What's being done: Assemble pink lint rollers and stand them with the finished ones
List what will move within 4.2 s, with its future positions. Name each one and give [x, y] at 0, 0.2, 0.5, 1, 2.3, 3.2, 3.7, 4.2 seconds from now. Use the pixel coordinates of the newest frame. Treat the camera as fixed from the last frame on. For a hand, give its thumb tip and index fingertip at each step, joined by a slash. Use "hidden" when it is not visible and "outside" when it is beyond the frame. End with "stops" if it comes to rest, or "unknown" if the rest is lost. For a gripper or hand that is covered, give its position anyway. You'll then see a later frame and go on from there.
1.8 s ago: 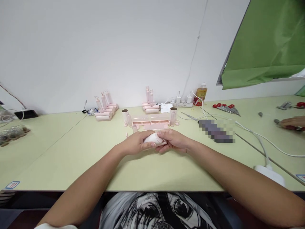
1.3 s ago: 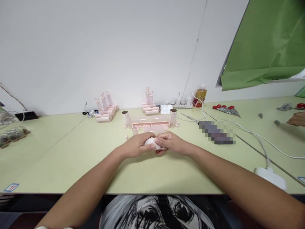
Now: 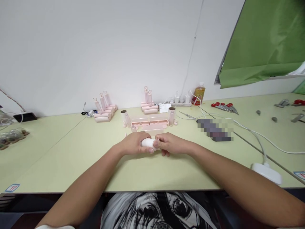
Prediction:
white adhesive roll: [148, 143] [150, 142] [150, 143] [151, 141] [151, 127] [155, 134] [159, 141] [157, 140]
pink roller housing: [155, 146] [157, 146] [157, 146] [158, 143] [157, 133] [161, 131] [158, 133] [156, 133]
translucent pink handle: hidden hidden hidden hidden hidden [141, 144] [150, 155] [150, 128]
left hand: [155, 151]/[149, 144] [156, 149]/[148, 145] [157, 149]/[147, 146] [157, 148]/[147, 145] [153, 133]/[151, 123] [131, 124]/[130, 127] [146, 158]/[148, 153] [150, 134]/[148, 132]
right hand: [153, 144]/[160, 147] [154, 147]/[160, 147] [155, 150]/[159, 149] [155, 148]/[161, 146] [158, 138]/[153, 129] [160, 134]/[159, 131] [162, 138]/[161, 137] [157, 136]/[155, 130]

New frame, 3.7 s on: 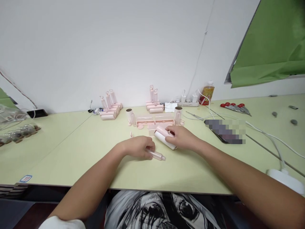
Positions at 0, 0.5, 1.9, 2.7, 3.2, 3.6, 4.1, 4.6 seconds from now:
translucent pink handle: [155, 155] [155, 127] [174, 128] [170, 132] [168, 136] [169, 133] [161, 131] [150, 124]
pink hanging loop cap: [132, 135] hidden [144, 129] [155, 136] [155, 139] [155, 137] hidden hidden
left hand: [151, 157]/[153, 153] [156, 133]/[153, 131] [150, 131]/[147, 132] [157, 140]/[151, 143] [157, 145]/[148, 146] [160, 142]/[151, 143] [158, 139]/[159, 128] [153, 132]/[151, 129]
right hand: [167, 138]/[167, 137] [163, 136]/[160, 129] [166, 130]/[164, 128] [168, 131]/[161, 132] [166, 134]/[160, 136] [167, 127]/[160, 132] [158, 142]/[156, 134] [163, 151]/[156, 138]

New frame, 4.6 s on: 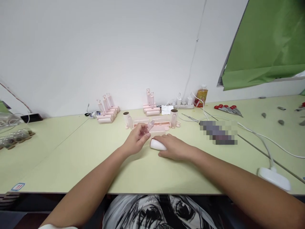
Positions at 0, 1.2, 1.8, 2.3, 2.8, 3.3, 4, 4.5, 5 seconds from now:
white adhesive roll: [158, 145] [169, 128] [170, 128] [168, 130] [166, 132] [165, 133] [153, 116] [151, 114] [154, 116]
pink roller housing: [159, 139] [163, 132] [164, 132] [162, 134] [160, 136] [159, 137] [149, 121] [148, 120] [150, 122]
translucent pink handle: [147, 127] [151, 136] [148, 141] [152, 136] [151, 138] [150, 139] [140, 127] [140, 127] [142, 130]
translucent roller cover: [149, 131] [149, 131] [149, 131] [149, 131] [149, 131] [149, 131] [149, 131] [155, 134] [167, 112]
left hand: [150, 134]/[148, 132] [152, 138]/[149, 146] [150, 134]/[153, 142] [152, 137]/[153, 142] [153, 139]/[151, 145] [153, 140]/[152, 144] [143, 128]/[143, 135] [139, 125]/[143, 129] [141, 126]/[144, 130]
right hand: [160, 153]/[153, 141] [164, 130]/[164, 125] [165, 130]/[163, 126] [164, 133]/[162, 127] [162, 135]/[160, 127] [160, 138]/[159, 130] [168, 121]/[164, 119] [161, 140]/[156, 130] [172, 117]/[170, 118]

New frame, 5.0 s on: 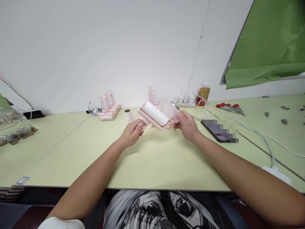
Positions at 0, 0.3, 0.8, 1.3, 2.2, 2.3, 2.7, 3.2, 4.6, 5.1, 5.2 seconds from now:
white adhesive roll: [155, 114] [159, 121] [159, 119] [158, 121] [162, 121] [161, 116] [142, 100] [141, 106] stops
pink roller housing: [152, 120] [155, 125] [154, 124] [153, 125] [161, 119] [161, 113] [142, 97] [142, 103] stops
translucent pink handle: [144, 127] [146, 129] [146, 128] [145, 128] [148, 116] [149, 107] [138, 85] [140, 92] [142, 94] [142, 96] [142, 97]
pink hanging loop cap: hidden hidden hidden hidden [138, 112] [141, 98] [136, 77] [140, 87] [141, 89] stops
translucent roller cover: [169, 110] [166, 114] [165, 113] [159, 120] [162, 124] [161, 118] [143, 102] [141, 108] stops
left hand: [143, 124]/[145, 128] [147, 127]/[148, 134] [147, 126]/[147, 133] [148, 128]/[145, 136] [153, 119]/[151, 115] [154, 109]/[151, 107] [141, 89]/[138, 88] [141, 98]/[139, 96] [144, 101]/[141, 101] [143, 109]/[141, 107] [144, 109]/[141, 106]
right hand: [174, 115]/[172, 116] [172, 118]/[169, 115] [171, 118]/[169, 115] [161, 129]/[158, 119] [172, 116]/[163, 124] [173, 116]/[164, 121] [161, 125]/[158, 127] [157, 132]/[154, 132] [157, 136]/[154, 135] stops

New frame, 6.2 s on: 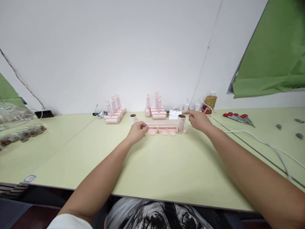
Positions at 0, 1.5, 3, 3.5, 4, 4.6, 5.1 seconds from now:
white adhesive roll: [181, 123] [155, 132] [158, 139] [157, 137] [158, 137] [156, 135] [154, 133]
round pink end cap: [173, 134] hidden [164, 136] [164, 135] [163, 136] [160, 132] [158, 130]
left hand: [149, 128]/[147, 130] [162, 136]/[158, 131] [166, 146]/[165, 139] [164, 144]/[164, 137] [164, 144]/[162, 138] [163, 140]/[161, 132] [162, 137]/[157, 125]
right hand: [190, 117]/[184, 114] [172, 139]/[167, 130] [164, 137]/[172, 141] [163, 139]/[169, 140] [163, 140]/[166, 140] [168, 135]/[168, 126] [171, 136]/[165, 128]

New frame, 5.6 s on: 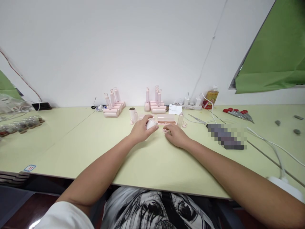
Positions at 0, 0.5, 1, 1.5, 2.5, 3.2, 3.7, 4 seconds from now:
white adhesive roll: [151, 125] [149, 128] [155, 132] [154, 135] [155, 133] [159, 135] [157, 132] [159, 131]
round pink end cap: [165, 130] [165, 134] [168, 135] [171, 135] hidden [169, 133] [168, 130] [168, 128]
left hand: [158, 126]/[153, 117] [150, 119]/[144, 118] [155, 131]/[151, 129] [152, 142]/[151, 136] [151, 140]/[152, 135] [155, 143]/[155, 137] [157, 141]/[155, 134] [159, 141]/[158, 133]
right hand: [167, 134]/[163, 130] [165, 136]/[163, 131] [166, 138]/[167, 136] [171, 138]/[170, 137] [175, 143]/[179, 142] [166, 132]/[171, 131] [167, 132]/[167, 127] [166, 125]/[167, 126]

